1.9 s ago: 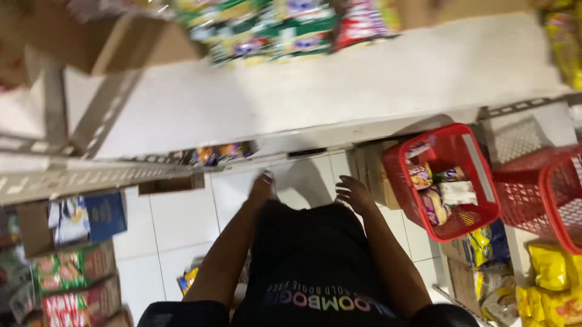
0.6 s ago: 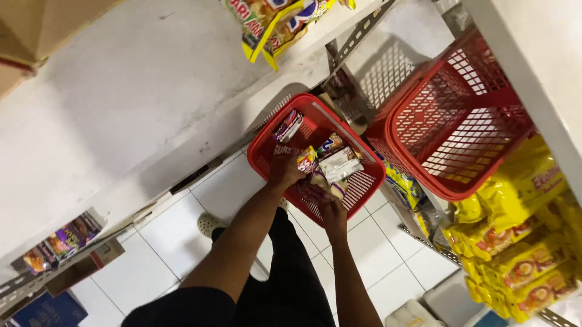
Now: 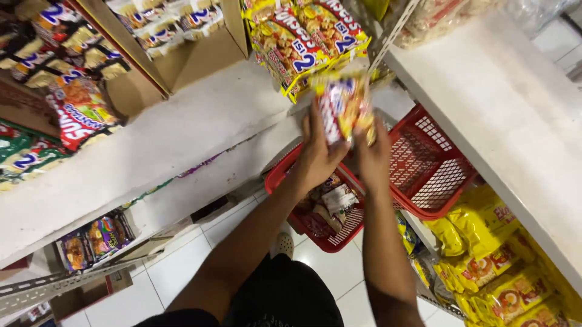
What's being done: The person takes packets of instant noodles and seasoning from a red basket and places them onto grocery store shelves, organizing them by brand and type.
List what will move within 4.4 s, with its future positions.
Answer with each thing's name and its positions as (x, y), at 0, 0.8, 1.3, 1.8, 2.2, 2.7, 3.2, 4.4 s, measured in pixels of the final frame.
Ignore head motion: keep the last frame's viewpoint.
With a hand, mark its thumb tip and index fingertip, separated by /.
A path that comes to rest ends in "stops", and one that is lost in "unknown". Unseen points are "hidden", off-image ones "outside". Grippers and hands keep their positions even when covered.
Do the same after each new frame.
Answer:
yellow Suksess noodle packet: (344, 107) (324, 9) hidden hidden hidden hidden hidden hidden
dark purple noodle packet with white back: (339, 200) (339, 200) (339, 200) (339, 200) (342, 193) (312, 232) (222, 253) (89, 249)
left hand: (348, 144)/(312, 104) (364, 49)/(328, 7) (343, 166)/(348, 150) (339, 215)/(333, 188) (345, 207)/(337, 189) (306, 245)/(312, 243) (225, 267)/(222, 265) (146, 266)/(145, 260)
right hand: (356, 127)/(367, 111) (349, 9)/(350, 11) (377, 156)/(369, 152) (341, 241)/(341, 238) (340, 240)/(337, 237) (320, 245)/(318, 231) (230, 262)/(231, 248) (172, 240)/(178, 240)

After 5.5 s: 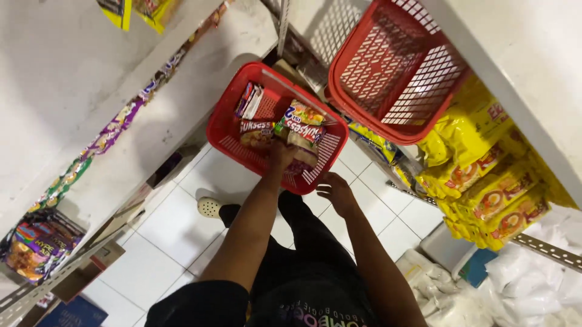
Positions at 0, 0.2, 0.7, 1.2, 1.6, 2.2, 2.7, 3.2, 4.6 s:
purple Suksess noodle packet: (301, 152) (302, 152) (272, 175) (93, 241) outside outside (57, 143) (102, 233) (129, 162)
left hand: (299, 144)/(291, 138) (303, 145)/(297, 145) (242, 203)/(227, 181) (85, 279)/(63, 241) outside outside (84, 190)/(65, 158) (107, 271)/(107, 237) (207, 212)/(208, 216)
right hand: (327, 176)/(321, 175) (325, 179)/(321, 176) (266, 193)/(272, 169) (98, 242)/(104, 224) outside (37, 229)/outside (90, 141)/(58, 87) (119, 216)/(110, 194) (262, 207)/(259, 202)

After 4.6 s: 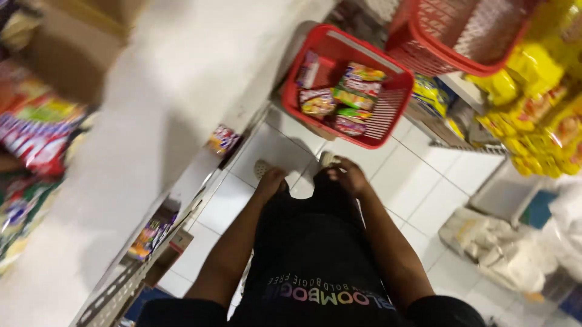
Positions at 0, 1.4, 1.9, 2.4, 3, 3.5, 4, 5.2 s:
green Suksess noodle packet: (363, 79) (310, 150) (96, 276) (39, 279) (48, 272) stops
light green Bihunku packet: (354, 98) (354, 98) (354, 98) (354, 98) (354, 98) (354, 98) (358, 86) (227, 257)
left hand: (287, 172)/(287, 178) (284, 172)/(283, 153) (97, 306)/(82, 291) (47, 293)/(28, 302) (270, 172)/(266, 165) (343, 88)/(337, 83) (353, 82)/(340, 77) (208, 270)/(207, 263)
right hand: (339, 160)/(332, 158) (337, 128)/(332, 129) (164, 292)/(97, 270) (84, 286)/(34, 290) (299, 149)/(288, 140) (372, 95)/(368, 93) (361, 88)/(358, 81) (237, 257)/(241, 254)

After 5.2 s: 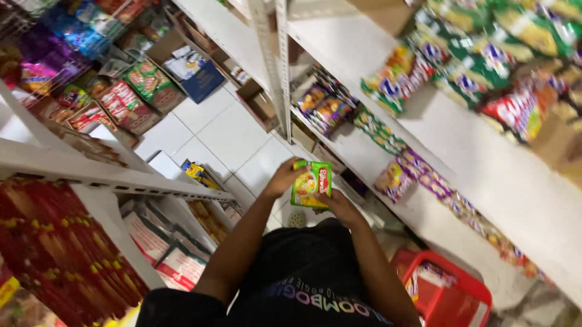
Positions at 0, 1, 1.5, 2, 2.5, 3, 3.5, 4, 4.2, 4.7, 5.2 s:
light green Bihunku packet: (312, 183) (332, 162) (348, 189) (349, 213) (341, 292) outside (449, 316) (384, 186) (336, 108) outside outside
left hand: (308, 167)/(307, 164) (314, 160)/(323, 157) (340, 209)/(333, 184) (339, 219)/(338, 212) (331, 293)/(335, 284) outside/(370, 326) (409, 303)/(417, 287) (345, 187)/(350, 180) (308, 116)/(308, 110) (324, 15)/outside (322, 16)/(322, 10)
right hand: (318, 195)/(311, 196) (345, 167)/(335, 171) (356, 200)/(348, 198) (358, 217)/(348, 219) (344, 294)/(334, 287) outside (434, 323)/(429, 310) (374, 215)/(377, 189) (326, 146)/(328, 126) (347, 17)/(367, 21) (340, 29)/(361, 33)

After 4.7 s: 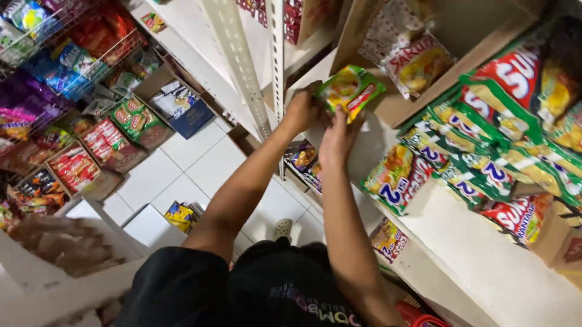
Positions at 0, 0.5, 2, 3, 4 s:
light green Bihunku packet: (350, 92) (353, 81) stops
light green Bihunku packet: hidden hidden outside outside (369, 114)
left hand: (317, 104)/(318, 87) (315, 106)/(316, 99) outside outside (350, 123)/(347, 105)
right hand: (342, 112)/(360, 109) (335, 124)/(355, 121) outside outside (368, 132)/(364, 122)

